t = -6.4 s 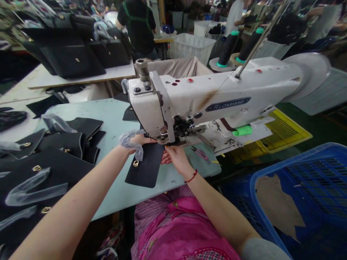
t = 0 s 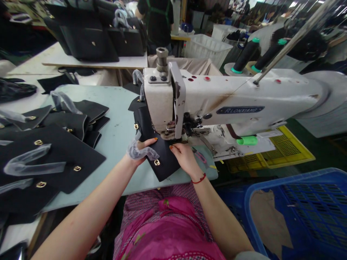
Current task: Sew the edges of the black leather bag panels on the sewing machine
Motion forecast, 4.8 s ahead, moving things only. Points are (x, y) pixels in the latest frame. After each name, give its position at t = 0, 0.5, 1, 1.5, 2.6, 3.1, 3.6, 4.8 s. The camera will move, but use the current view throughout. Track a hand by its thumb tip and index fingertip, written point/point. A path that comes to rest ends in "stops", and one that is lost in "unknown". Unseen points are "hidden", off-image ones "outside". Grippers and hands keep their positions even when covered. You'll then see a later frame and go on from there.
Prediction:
black leather bag panel with wrapped handle: (153, 141) (156, 140) (152, 141) (156, 142) (153, 143) (154, 140) (150, 132) (138, 155)
left hand: (157, 140)/(155, 131) (157, 132)/(159, 123) (133, 151)/(142, 148) unknown
right hand: (171, 146)/(169, 153) (168, 146)/(170, 156) (168, 156)/(168, 162) (167, 160)/(164, 165) (169, 158)/(167, 167) (168, 153)/(168, 162) (170, 152)/(168, 159) (172, 165)/(173, 173)

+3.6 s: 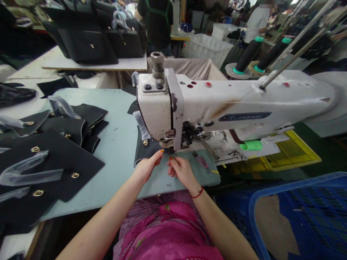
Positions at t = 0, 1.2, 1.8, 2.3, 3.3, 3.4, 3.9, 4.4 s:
black leather bag panel with wrapped handle: (149, 137) (136, 161) (137, 161) (137, 159) (132, 164) (132, 164) (129, 163) (126, 158)
left hand: (162, 151)/(161, 159) (164, 149)/(172, 153) (132, 174)/(133, 163) (149, 168)/(154, 143) (155, 164)/(153, 143) (155, 164)/(153, 144) (153, 158)/(151, 142) (152, 149)/(151, 143)
right hand: (170, 159)/(168, 166) (172, 171)/(173, 179) (162, 150)/(166, 162) (162, 153)/(166, 165) (170, 166)/(174, 175) (170, 168)/(172, 177) (169, 164)/(169, 175) (167, 155)/(168, 168)

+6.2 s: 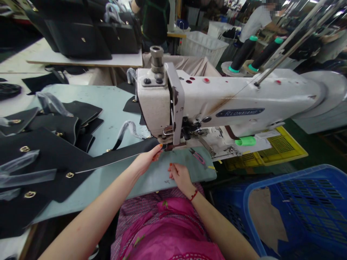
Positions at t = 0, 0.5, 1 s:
right hand: (171, 164)/(168, 172) (169, 171)/(171, 178) (169, 171)/(171, 178)

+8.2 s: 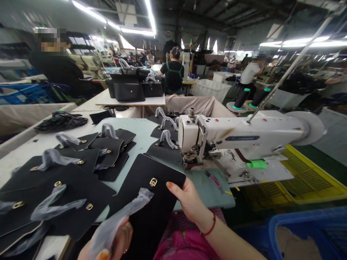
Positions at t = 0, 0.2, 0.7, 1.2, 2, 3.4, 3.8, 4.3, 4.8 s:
black leather bag panel with wrapped handle: (142, 209) (152, 199) (155, 189) (144, 179) (164, 163) (172, 149) stops
left hand: (107, 245)/(125, 211) (134, 231)/(132, 205) (153, 206)/(147, 190) (148, 188)/(149, 183) (165, 171)/(165, 171) (175, 162)/(173, 163) stops
right hand: (168, 184)/(166, 173) (168, 178)/(165, 173) (154, 166)/(152, 161) (169, 208)/(163, 190) (182, 177)/(179, 187) (184, 164)/(181, 171) (183, 164)/(177, 171) (183, 162)/(178, 171) (181, 161)/(176, 171)

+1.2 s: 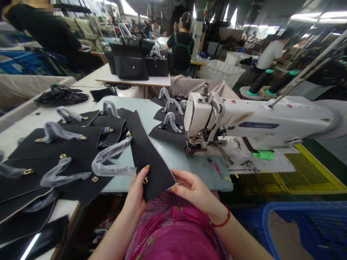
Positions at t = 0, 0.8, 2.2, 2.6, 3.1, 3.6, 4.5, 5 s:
black leather bag panel with wrapped handle: (147, 159) (168, 146) (176, 133) (176, 133) (176, 134) (174, 133) (167, 152) (167, 157)
left hand: (150, 168)/(152, 164) (168, 153)/(168, 154) (179, 146)/(177, 147) (178, 147)/(177, 147) (177, 146)/(176, 146) (177, 145)/(176, 145) (185, 159)/(181, 155) (197, 186)/(200, 187)
right hand: (172, 190)/(166, 172) (186, 161)/(182, 170) (188, 148)/(184, 155) (187, 148)/(181, 155) (187, 146)/(181, 155) (185, 146)/(180, 155) (189, 147)/(191, 159) (209, 159)/(206, 160)

